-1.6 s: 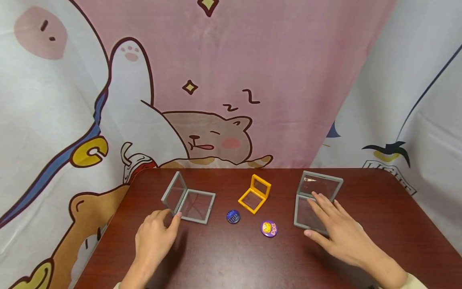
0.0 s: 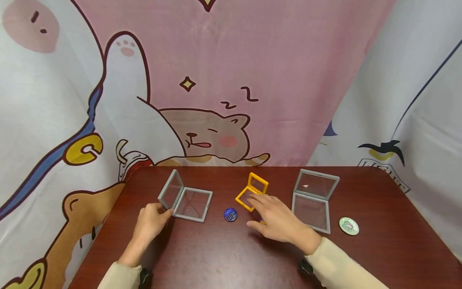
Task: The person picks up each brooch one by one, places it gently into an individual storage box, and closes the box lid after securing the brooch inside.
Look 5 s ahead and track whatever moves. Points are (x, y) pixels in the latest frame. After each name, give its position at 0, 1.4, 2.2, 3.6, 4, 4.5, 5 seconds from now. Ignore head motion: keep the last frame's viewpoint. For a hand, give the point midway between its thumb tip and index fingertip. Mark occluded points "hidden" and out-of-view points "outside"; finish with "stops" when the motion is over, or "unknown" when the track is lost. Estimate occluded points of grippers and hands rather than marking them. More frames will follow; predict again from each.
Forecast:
gray square display box: (185, 198) (185, 200) (187, 208) (193, 215) (194, 216) stops
round blue brooch: (230, 214) (228, 216) (227, 218) (219, 212) (209, 216) (201, 224) (200, 226)
left hand: (174, 214) (173, 215) (175, 215) (180, 216) (182, 214) stops
right hand: (252, 212) (232, 219) (231, 222) (220, 213) (211, 218) (204, 226) (202, 228)

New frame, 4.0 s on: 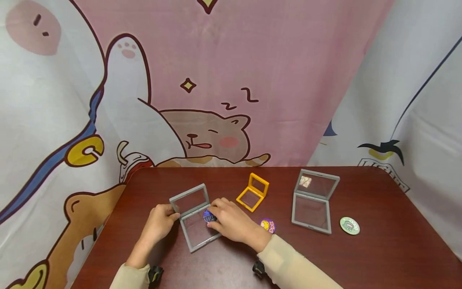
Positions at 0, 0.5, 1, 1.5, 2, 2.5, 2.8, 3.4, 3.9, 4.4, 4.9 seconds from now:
gray square display box: (196, 217) (197, 219) (196, 219) (196, 220) (197, 220) (198, 219) (198, 219) (199, 222) (200, 223) (202, 228) (201, 229)
round blue brooch: (210, 216) (203, 225) stops
left hand: (183, 215) (185, 214) (186, 214) (185, 213) (177, 206) (177, 201) (177, 202) (179, 204) (182, 210) (185, 220) (189, 235)
right hand: (212, 218) (205, 226) (203, 229) (205, 228) (218, 202) (213, 194) (212, 196) (213, 197) (215, 200) (216, 208) (218, 224)

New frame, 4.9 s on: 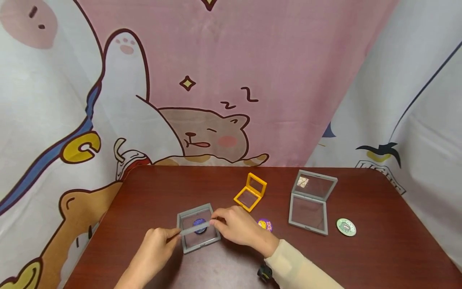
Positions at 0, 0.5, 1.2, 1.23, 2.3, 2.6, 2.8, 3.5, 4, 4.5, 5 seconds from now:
left hand: (186, 235) (191, 243) (192, 251) (192, 252) (190, 255) (189, 256) (190, 256) (190, 256) (188, 251) (213, 221) (233, 197)
right hand: (215, 223) (217, 233) (223, 241) (223, 241) (223, 242) (224, 243) (224, 242) (242, 223) (258, 224) (263, 227) (266, 229)

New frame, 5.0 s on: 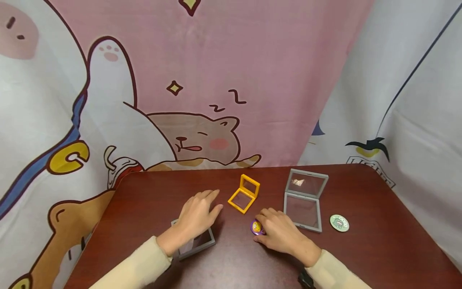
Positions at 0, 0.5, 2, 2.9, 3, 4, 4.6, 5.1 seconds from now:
small orange display box: (245, 194) (245, 194) (245, 194) (243, 200) (243, 201) (242, 212) (242, 216) (242, 217)
round purple and yellow brooch: (258, 228) (258, 228) (258, 229) (259, 218) (259, 217) (254, 214) (247, 217) (242, 222)
left hand: (226, 199) (236, 195) (237, 201) (234, 210) (234, 212) (233, 226) (233, 231) (232, 233)
right hand: (260, 230) (261, 230) (263, 233) (261, 220) (261, 219) (255, 216) (249, 218) (245, 223)

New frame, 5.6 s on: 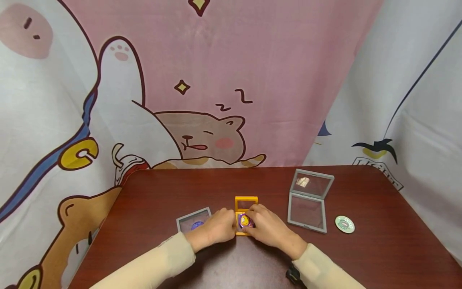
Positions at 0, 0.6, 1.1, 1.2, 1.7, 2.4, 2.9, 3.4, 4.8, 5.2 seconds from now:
right hand: (250, 224) (250, 224) (250, 223) (251, 221) (257, 209) (259, 200) (260, 203) (260, 210) (259, 225) (260, 228)

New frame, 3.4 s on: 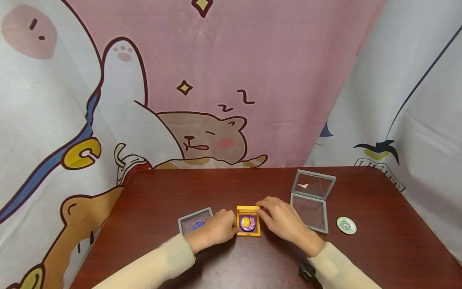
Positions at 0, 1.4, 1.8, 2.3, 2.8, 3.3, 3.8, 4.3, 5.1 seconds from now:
right hand: (262, 210) (261, 225) (261, 228) (261, 232) (261, 234) (261, 236) (262, 235) (279, 225) (324, 218)

